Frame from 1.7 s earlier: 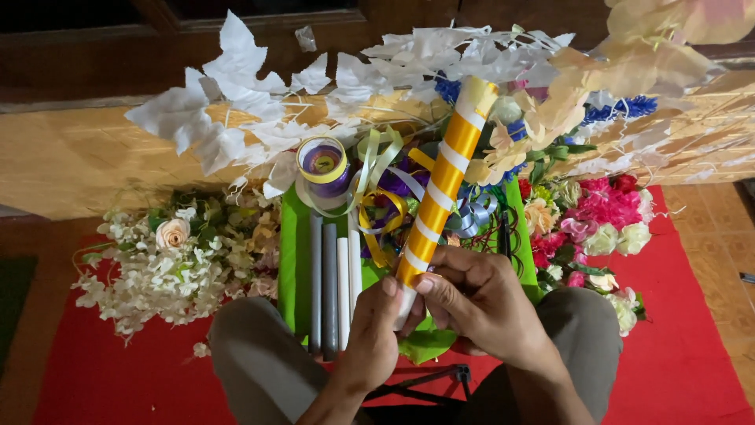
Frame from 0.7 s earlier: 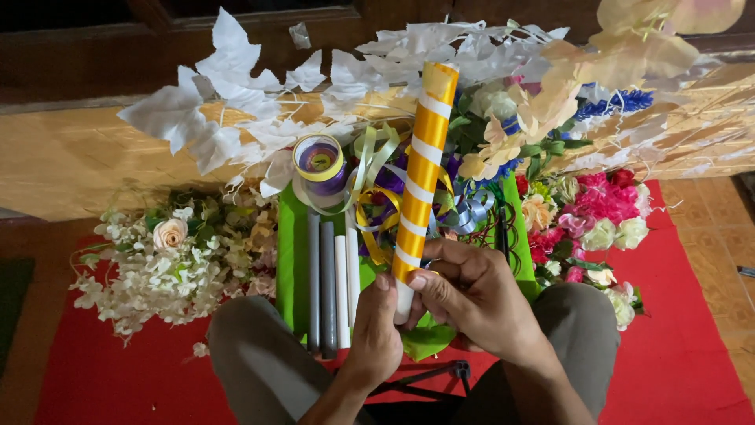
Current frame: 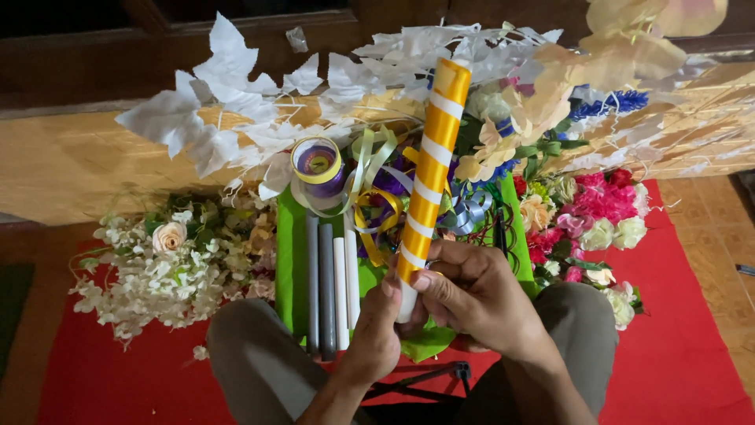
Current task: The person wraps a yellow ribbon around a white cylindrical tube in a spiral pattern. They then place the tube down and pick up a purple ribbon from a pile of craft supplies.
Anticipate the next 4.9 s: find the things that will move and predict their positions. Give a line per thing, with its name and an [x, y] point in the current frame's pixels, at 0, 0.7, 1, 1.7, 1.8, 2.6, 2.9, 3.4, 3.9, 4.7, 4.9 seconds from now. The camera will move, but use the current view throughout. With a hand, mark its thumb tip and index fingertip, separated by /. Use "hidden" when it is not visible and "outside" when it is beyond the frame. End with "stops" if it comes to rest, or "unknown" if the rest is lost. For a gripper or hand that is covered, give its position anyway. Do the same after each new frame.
white tube wrapped in yellow ribbon: [428, 195] [389, 216] [379, 217] [378, 227] [378, 222] [376, 227] [374, 227] [367, 233] [370, 216] [333, 235] [326, 238]
left hand: [393, 280]/[430, 312] [406, 259]/[388, 235] [397, 260]/[395, 248] [388, 269]/[410, 243] [392, 265]/[409, 231] [392, 278]/[405, 264] [385, 277]/[410, 265] [374, 283]/[408, 275] [409, 294]/[420, 261] [397, 294]/[405, 275] [394, 292]/[405, 275]
right hand: [415, 280]/[398, 273] [390, 295]/[387, 288] [391, 293]/[381, 278] [392, 308]/[386, 307] [390, 304]/[387, 303] [398, 303]/[394, 307] [406, 306]/[398, 306] [412, 313]/[387, 296] [416, 296]/[412, 281] [412, 301]/[414, 295] [414, 297]/[414, 291]

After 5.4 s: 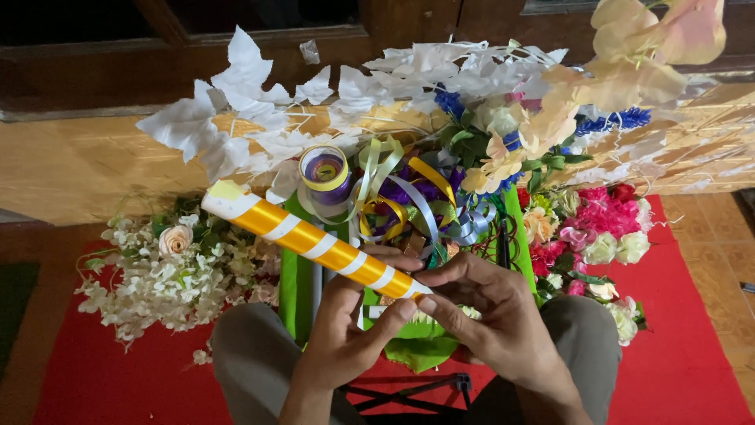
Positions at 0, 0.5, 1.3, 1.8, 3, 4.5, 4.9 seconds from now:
white tube wrapped in yellow ribbon: [324, 249] [320, 248] [303, 236] [278, 229] [293, 230] [328, 235] [321, 237]
left hand: [411, 300]/[415, 269] [407, 290]/[405, 269] [390, 271]/[386, 254] [367, 258]/[359, 242] [375, 265]/[370, 248] [396, 281]/[395, 265] [395, 280]/[391, 256]
right hand: [423, 308]/[421, 289] [421, 299]/[417, 281] [415, 268]/[406, 251] [389, 312]/[388, 310] [416, 291]/[408, 288] [410, 272]/[404, 266] [407, 268]/[413, 265]

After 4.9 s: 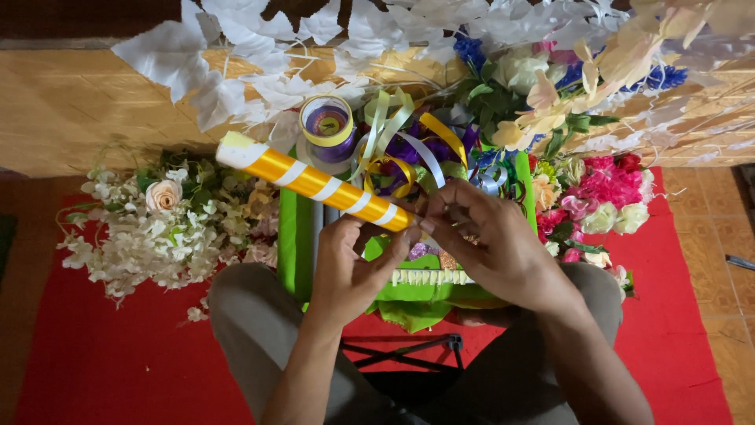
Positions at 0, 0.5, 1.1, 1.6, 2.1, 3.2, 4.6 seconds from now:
white tube wrapped in yellow ribbon: [330, 191] [322, 194] [322, 207] [334, 211] [338, 230] [368, 296] [352, 286]
left hand: [410, 241]/[404, 215] [412, 233]/[408, 215] [428, 242]/[422, 216] [436, 248]/[431, 225] [439, 240]/[435, 217] [455, 253]/[450, 232] [449, 252]/[443, 225]
right hand: [424, 227]/[430, 225] [426, 223]/[430, 218] [435, 232]/[437, 221] [444, 233]/[443, 229] [454, 212]/[454, 196] [458, 221]/[460, 226] [459, 235]/[451, 220]

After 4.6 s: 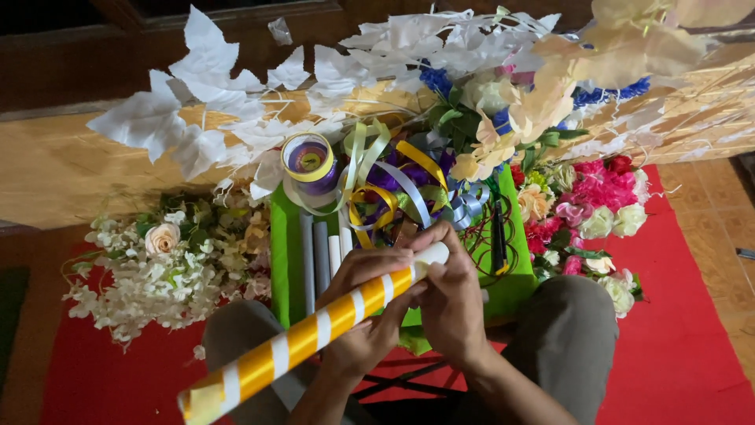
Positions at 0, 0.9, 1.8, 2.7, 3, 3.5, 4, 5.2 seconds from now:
white tube wrapped in yellow ribbon: [323, 328] [344, 350] [371, 356] [327, 352] [333, 346] [308, 345] [353, 358] [293, 314]
left hand: [417, 286]/[405, 262] [422, 290]/[416, 273] [404, 347]/[421, 283] [412, 299]/[404, 279] [422, 300]/[411, 276] [412, 298]/[400, 279] [418, 310]/[419, 286] [389, 300]/[381, 265]
right hand: [427, 267]/[419, 252] [433, 246]/[423, 254] [424, 269]/[425, 265] [423, 285]/[417, 266] [426, 257]/[420, 275] [419, 291]/[409, 261] [430, 278]/[427, 270] [440, 263]/[406, 251]

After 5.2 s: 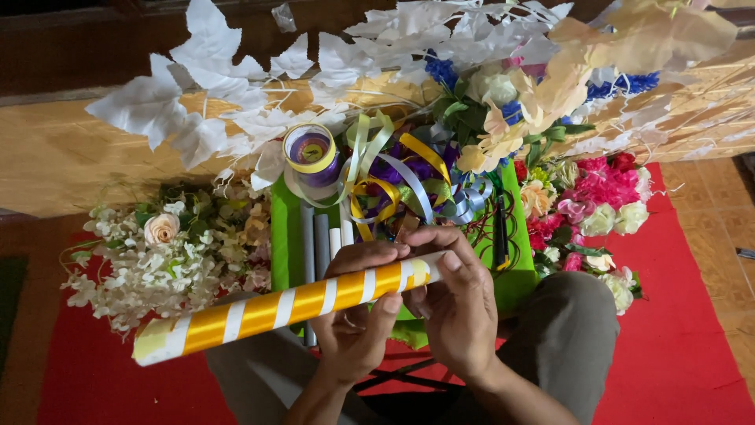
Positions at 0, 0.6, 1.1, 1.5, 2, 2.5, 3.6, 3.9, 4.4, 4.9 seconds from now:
white tube wrapped in yellow ribbon: [297, 305] [305, 342] [306, 340] [300, 341] [303, 347] [306, 347] [298, 251] [303, 214] [313, 205] [313, 200]
left hand: [394, 292]/[387, 256] [409, 303]/[395, 277] [406, 296]/[389, 281] [403, 299]/[385, 282] [402, 298]/[390, 282] [399, 298]/[391, 285] [379, 275]/[377, 223] [362, 269]/[361, 230] [363, 268]/[367, 229] [356, 266]/[368, 228]
right hand: [446, 255]/[411, 244] [422, 275]/[401, 236] [418, 280]/[408, 241] [419, 282]/[403, 240] [419, 285]/[392, 306] [417, 284]/[404, 238] [440, 247]/[402, 215] [414, 266]/[375, 249] [390, 268]/[377, 299] [391, 276]/[374, 310]

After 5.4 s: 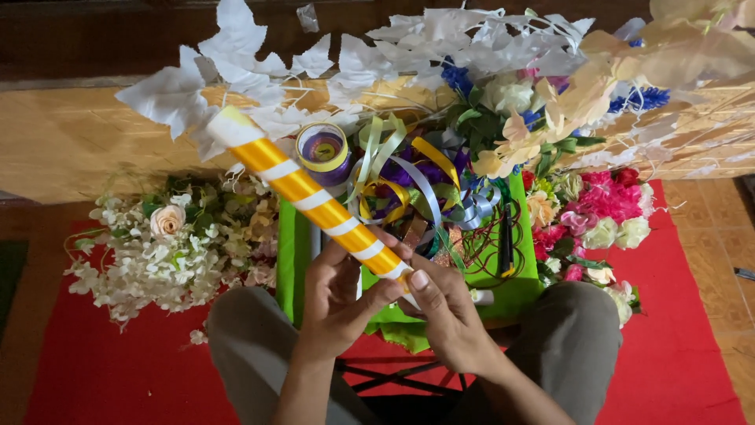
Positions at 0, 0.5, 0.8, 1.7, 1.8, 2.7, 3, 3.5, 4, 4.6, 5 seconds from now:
white tube wrapped in yellow ribbon: [321, 210] [299, 261] [298, 279] [294, 320] [292, 315] [317, 347] [306, 273] [303, 304] [314, 336] [316, 281] [335, 305]
left hand: [401, 283]/[392, 244] [406, 298]/[396, 271] [415, 308]/[404, 286] [429, 317]/[421, 295] [427, 313]/[420, 293] [437, 313]/[431, 294] [407, 294]/[391, 263] [424, 297]/[399, 266] [426, 293]/[414, 272] [417, 272]/[403, 246] [423, 274]/[415, 250]
right hand: [414, 273]/[395, 300] [425, 300]/[424, 310] [429, 309]/[425, 312] [448, 282]/[441, 309] [452, 278]/[430, 284] [454, 269]/[457, 282] [463, 276]/[438, 269] [456, 279]/[440, 266] [442, 280]/[445, 267] [427, 256]/[429, 247] [434, 244]/[433, 253]

